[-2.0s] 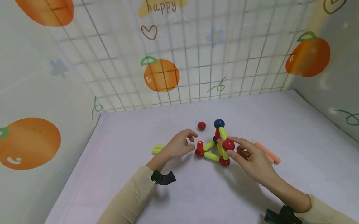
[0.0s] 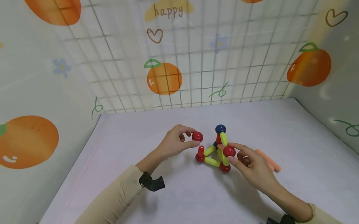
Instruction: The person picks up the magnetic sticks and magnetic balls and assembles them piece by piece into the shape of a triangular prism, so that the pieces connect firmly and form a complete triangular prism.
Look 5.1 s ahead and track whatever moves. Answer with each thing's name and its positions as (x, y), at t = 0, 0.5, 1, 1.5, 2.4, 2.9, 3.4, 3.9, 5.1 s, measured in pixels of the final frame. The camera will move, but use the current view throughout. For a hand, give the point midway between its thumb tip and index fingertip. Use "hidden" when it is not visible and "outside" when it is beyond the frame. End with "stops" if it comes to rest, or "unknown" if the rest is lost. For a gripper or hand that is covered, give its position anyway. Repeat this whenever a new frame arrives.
magnetic stick and ball structure: (217, 151) (217, 151) (218, 151) (214, 147) (208, 142) stops
red magnetic ball: (197, 137) (201, 143) (203, 144) (200, 143) (195, 140) stops
long orange magnetic stick: (269, 160) (269, 160) (269, 160) (269, 160) (269, 160) (269, 160) (269, 160) (268, 159) (245, 157)
left hand: (197, 139) (201, 144) (202, 145) (200, 144) (194, 141) stops
right hand: (226, 152) (227, 152) (226, 152) (224, 147) (220, 139) (258, 149) (270, 161) (273, 163) (249, 159)

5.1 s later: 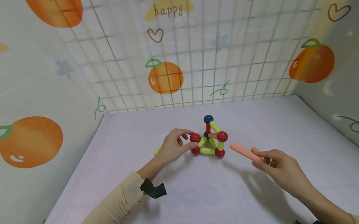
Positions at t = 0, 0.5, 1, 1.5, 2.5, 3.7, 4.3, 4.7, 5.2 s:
long orange magnetic stick: (246, 153) (222, 151) (214, 148) (214, 148) (208, 146) stops
short lime-green magnetic stick: (156, 153) (156, 153) (156, 153) (156, 153) (156, 153) (156, 153) (156, 153) (160, 155) (162, 148)
left hand: (194, 138) (194, 138) (194, 138) (194, 138) (193, 138) (180, 141) (156, 154) (158, 155) (161, 149)
right hand: (251, 157) (227, 156) (219, 154) (219, 154) (217, 150) (221, 138) stops

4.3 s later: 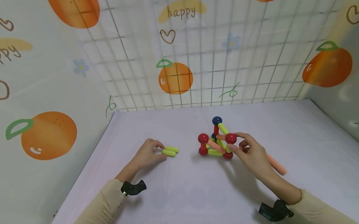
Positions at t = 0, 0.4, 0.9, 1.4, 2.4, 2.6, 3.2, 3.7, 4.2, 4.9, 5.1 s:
red magnetic ball: (203, 138) (203, 138) (203, 138) (203, 138) (203, 138) (203, 138) (203, 138) (203, 138) (204, 139) (216, 145) (216, 145)
short lime-green magnetic stick: (168, 153) (169, 154) (172, 146) (212, 131) (219, 136) (218, 135) (218, 138) (219, 139) (219, 139) (224, 136) (224, 136)
left hand: (164, 153) (166, 154) (169, 148) (207, 134) (213, 138) (213, 138) (213, 139) (214, 139) (204, 141) (202, 127) (205, 126)
right hand: (230, 140) (230, 140) (230, 140) (231, 141) (231, 140) (231, 139) (230, 139) (231, 139) (233, 142) (221, 149) (218, 150)

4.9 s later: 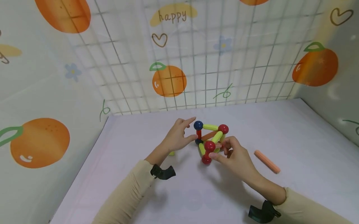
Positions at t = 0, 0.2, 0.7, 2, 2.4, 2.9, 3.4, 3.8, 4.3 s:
magnetic stick and ball structure: (210, 140) (210, 140) (205, 139) (201, 139) stops
red magnetic ball: (210, 146) (210, 146) (214, 141) (215, 138) (215, 137) (215, 133) stops
short lime-green magnetic stick: (217, 137) (217, 137) (213, 130) (209, 129) (208, 128) stops
left hand: (196, 129) (199, 127) (193, 133) (186, 135) (186, 136) (186, 137) (167, 146) (164, 151) (166, 152)
right hand: (215, 150) (212, 151) (215, 141) (212, 139) (212, 138) (212, 134) stops

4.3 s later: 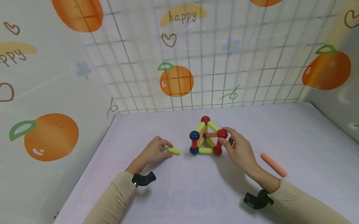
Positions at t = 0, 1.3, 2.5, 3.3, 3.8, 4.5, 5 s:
short lime-green magnetic stick: (174, 151) (189, 153) (206, 133) (206, 133) (205, 133) (209, 133) (206, 133)
left hand: (172, 151) (185, 155) (203, 135) (199, 135) (197, 135) (194, 137) (192, 137)
right hand: (219, 135) (219, 135) (219, 135) (217, 136) (228, 138) (273, 166) (274, 169)

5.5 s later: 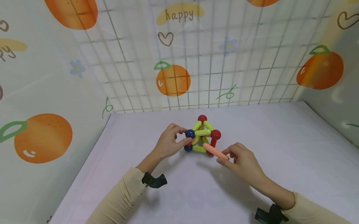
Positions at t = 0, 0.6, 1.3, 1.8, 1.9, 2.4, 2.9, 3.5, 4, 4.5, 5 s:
long orange magnetic stick: (217, 152) (203, 146) (203, 145) (202, 145) (202, 144) (203, 146) (202, 146) (202, 145) stops
right hand: (219, 159) (205, 154) (208, 149) (206, 150) (206, 150) (209, 150) (210, 149) (209, 152) (208, 152) (208, 152) (207, 149)

